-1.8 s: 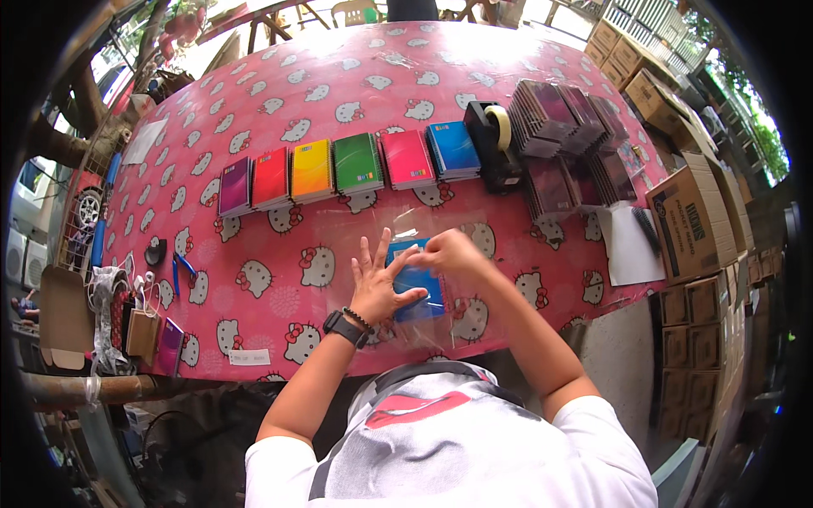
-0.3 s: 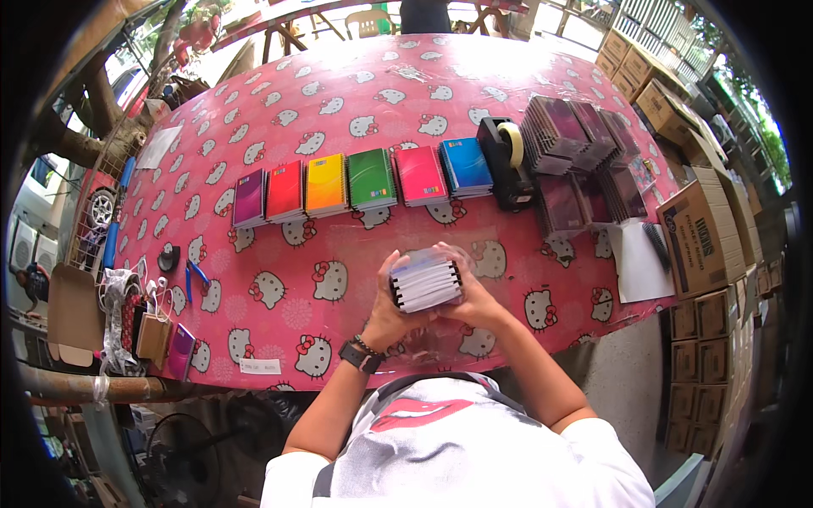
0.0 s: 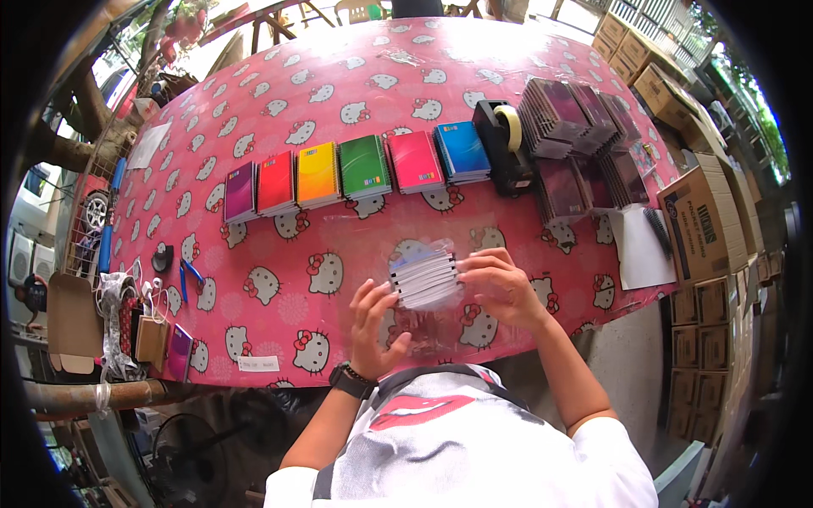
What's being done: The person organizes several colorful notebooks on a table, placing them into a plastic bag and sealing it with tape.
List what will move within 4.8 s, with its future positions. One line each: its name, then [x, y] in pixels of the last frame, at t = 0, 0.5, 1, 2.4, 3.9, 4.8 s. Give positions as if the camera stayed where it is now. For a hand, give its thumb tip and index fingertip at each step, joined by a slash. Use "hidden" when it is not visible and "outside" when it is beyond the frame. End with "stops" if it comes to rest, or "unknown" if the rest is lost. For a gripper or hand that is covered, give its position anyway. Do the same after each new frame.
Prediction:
left hand: [406, 330]/[391, 288] [411, 333]/[416, 288] [383, 320]/[402, 288] [392, 316]/[429, 286] [444, 301]/[441, 276] [426, 311]/[417, 254]
right hand: [483, 302]/[463, 277] [482, 309]/[435, 296] [483, 315]/[435, 300] [523, 155]/[528, 162] [455, 256]/[453, 241] [434, 291]/[427, 256]

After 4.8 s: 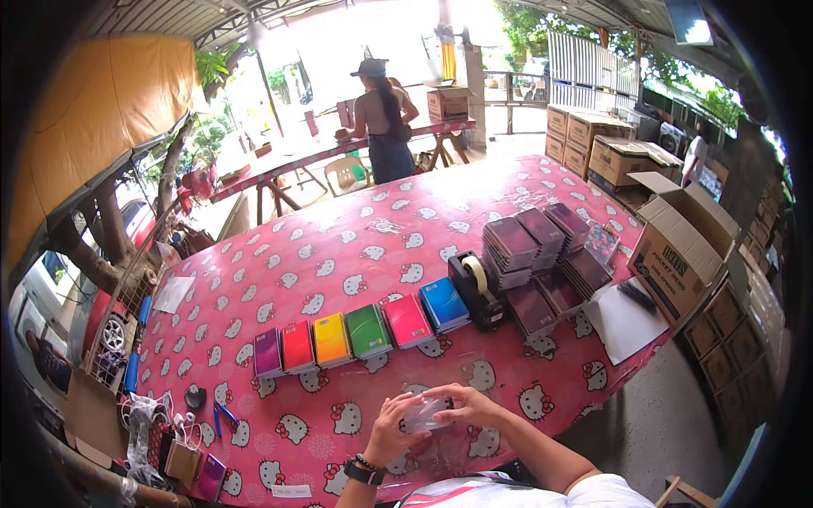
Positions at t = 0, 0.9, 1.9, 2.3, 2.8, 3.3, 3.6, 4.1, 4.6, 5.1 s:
plastic-wrapped notebook bundle: [426, 413] [411, 417] [427, 418] [432, 416] [437, 412] [452, 386] [438, 396] [427, 409] [417, 418] [420, 416]
strip of clear tape: hidden hidden [488, 287] [442, 356] [427, 392] hidden hidden hidden hidden hidden
left hand: [432, 434]/[416, 392] [412, 419]/[392, 398] [443, 450]/[433, 414] [447, 450]/[436, 411] [455, 447]/[431, 405] [444, 410]/[421, 368] [436, 425]/[393, 383] [405, 379]/[403, 370] [408, 386]/[406, 381] [381, 429]/[380, 425]
right hand: [437, 419]/[427, 393] [424, 422]/[428, 412] [494, 295]/[498, 300] [448, 349]/[448, 355] [426, 398]/[437, 395] [487, 386]/[487, 377] [458, 422]/[444, 388] [454, 368]/[453, 364] [457, 438]/[444, 425] [471, 425]/[438, 417]

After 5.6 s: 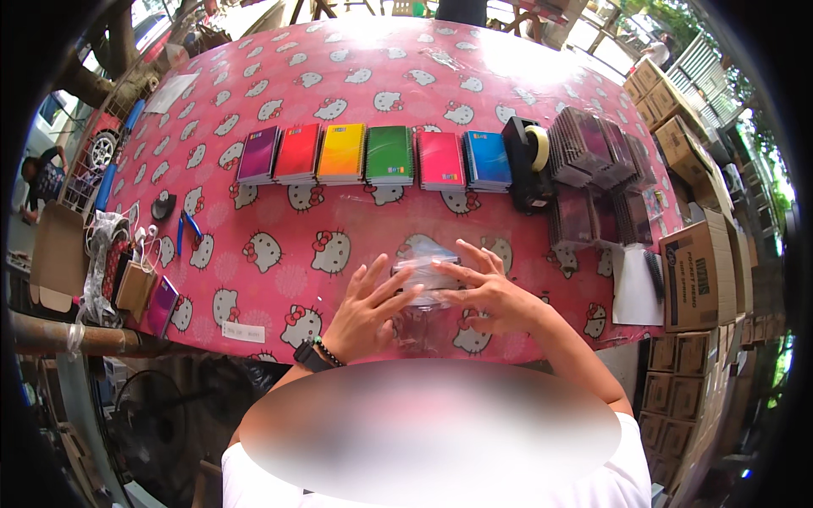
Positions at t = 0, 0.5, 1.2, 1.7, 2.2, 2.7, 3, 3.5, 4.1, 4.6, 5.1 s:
strip of clear tape: hidden hidden [544, 169] [510, 204] [425, 257] hidden hidden hidden hidden hidden hidden
left hand: [382, 317]/[414, 283] [396, 320]/[430, 292] [392, 316]/[429, 289] [407, 317]/[437, 286] [404, 330]/[437, 289] [409, 276]/[395, 235] [433, 259]/[433, 245] [423, 266]/[423, 254] [422, 281]/[421, 249] [425, 295]/[422, 287] [414, 270]/[376, 223]
right hand: [479, 318]/[434, 301] [462, 328]/[425, 307] [550, 173]/[550, 178] [516, 208]/[515, 216] [423, 276]/[443, 264] [455, 259]/[451, 241] [458, 241]/[456, 218] [429, 254]/[429, 248] [436, 307]/[437, 280] [436, 296]/[440, 285] [424, 273]/[434, 259]

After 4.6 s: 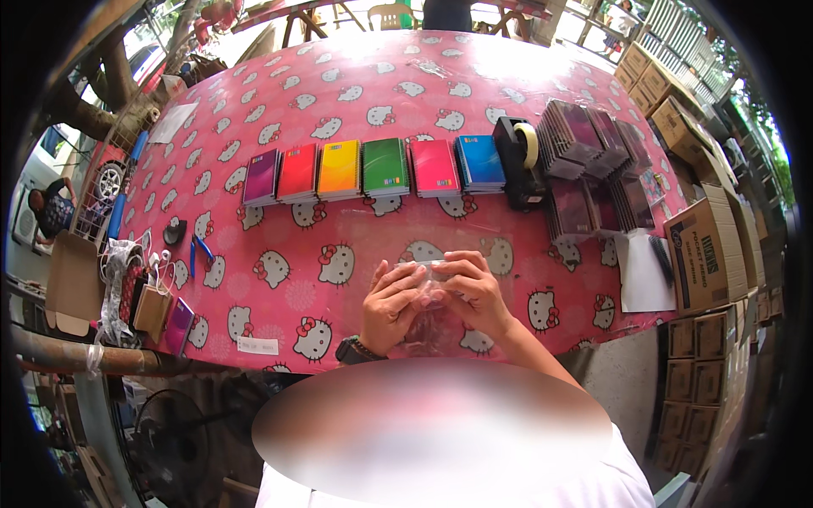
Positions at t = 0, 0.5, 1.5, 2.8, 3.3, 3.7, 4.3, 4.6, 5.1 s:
plastic-wrapped notebook bundle: [426, 282] [426, 281] [421, 285] [432, 291] [479, 263] [603, 215] [603, 202] stops
strip of clear tape: hidden hidden [538, 167] [427, 257] hidden hidden hidden hidden hidden
left hand: [427, 297]/[424, 290] [415, 274]/[375, 233] [430, 325]/[433, 285] [442, 322]/[452, 270] [482, 245]/[450, 193] [599, 240]/[580, 205] [594, 274]/[581, 248] [417, 410]/[422, 411] [450, 402]/[455, 402]
right hand: [438, 298]/[441, 287] [425, 277]/[434, 262] [541, 171]/[544, 173] [428, 270]/[434, 272] [490, 301]/[504, 254] [614, 246]/[612, 238] [632, 240]/[638, 216] [656, 211]/[657, 202] [599, 195]/[595, 190]

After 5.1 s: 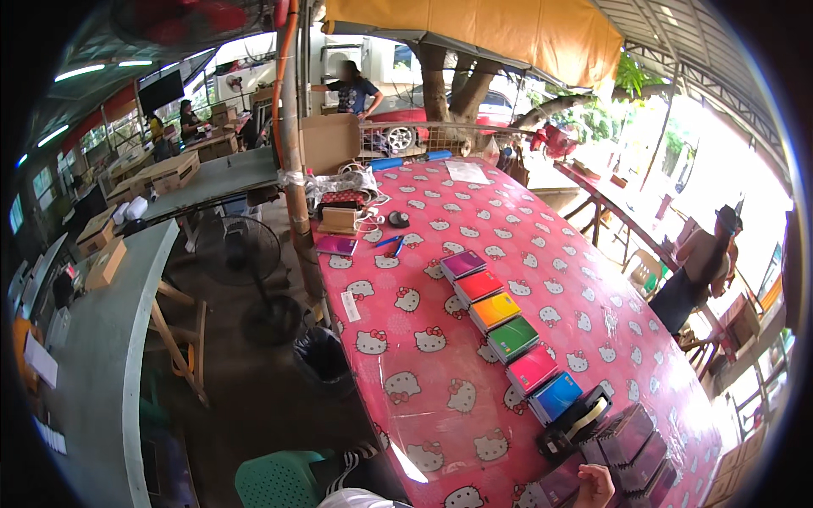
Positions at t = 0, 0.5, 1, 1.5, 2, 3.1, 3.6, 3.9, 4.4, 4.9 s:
purple spiral notebook: [462, 264] [462, 264] [465, 263] [457, 261] [412, 341] [439, 408] [440, 405] [438, 412] [412, 413] [414, 414]
red spiral notebook: [479, 286] [479, 286] [479, 286] [479, 286] [479, 286] [489, 289] [482, 276] [463, 382] [443, 401] [446, 402]
yellow spiral notebook: [494, 310] [494, 310] [494, 310] [494, 310] [494, 310] [494, 310] [494, 310] [494, 310] [502, 307] [511, 304]
left hand: [343, 480]/[344, 485] [318, 445]/[319, 451] [286, 407]/[284, 412] [350, 278]/[359, 262] [420, 330]/[427, 332] [441, 396]/[442, 393] [443, 393]/[444, 391] [446, 394]/[442, 400] [441, 397]/[444, 391] [445, 396]/[447, 395]
right hand: [586, 475]/[586, 466] [515, 431]/[514, 419] [435, 277]/[441, 260] [465, 261]/[464, 254] [424, 400]/[456, 398] [459, 295]/[457, 287] [494, 273]/[494, 271] [483, 363]/[484, 356] [472, 314]/[481, 305] [498, 313]/[502, 310]

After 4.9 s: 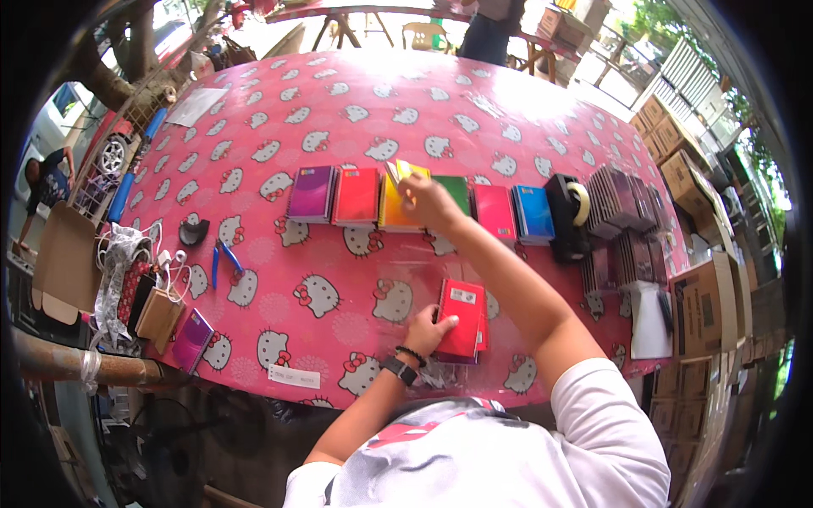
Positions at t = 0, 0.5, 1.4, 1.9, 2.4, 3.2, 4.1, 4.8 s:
purple spiral notebook: [455, 358] [450, 357] [451, 353] [448, 358] [446, 358] hidden hidden [473, 331]
red spiral notebook: [460, 319] [439, 304] hidden hidden hidden hidden hidden [473, 323]
yellow spiral notebook: [409, 180] [462, 316] [450, 307] [441, 298] [445, 297] hidden hidden [483, 322]
green spiral notebook: [453, 194] [453, 194] [475, 313] [463, 315] [465, 320] [476, 326] [485, 297] [472, 309]
pink spiral notebook: [494, 211] [494, 211] [494, 211] [494, 211] [487, 208] [452, 311] [455, 286] [477, 304]
blue spiral notebook: [533, 212] [533, 212] [533, 212] [533, 212] [533, 212] [520, 205] [457, 335] [478, 296]
left hand: [455, 318]/[446, 310] [447, 314]/[442, 311] [419, 291]/[445, 308] [443, 312]/[438, 310] [449, 320]/[442, 311] [445, 317]/[440, 311] [447, 307]/[443, 310] [465, 337]/[458, 286]
right hand: [404, 200]/[404, 194] [448, 280]/[445, 277] [460, 315]/[448, 300] [477, 333]/[460, 332] [493, 225]/[491, 217] [508, 217]/[526, 206] [470, 316]/[486, 280] [473, 344]/[491, 289]

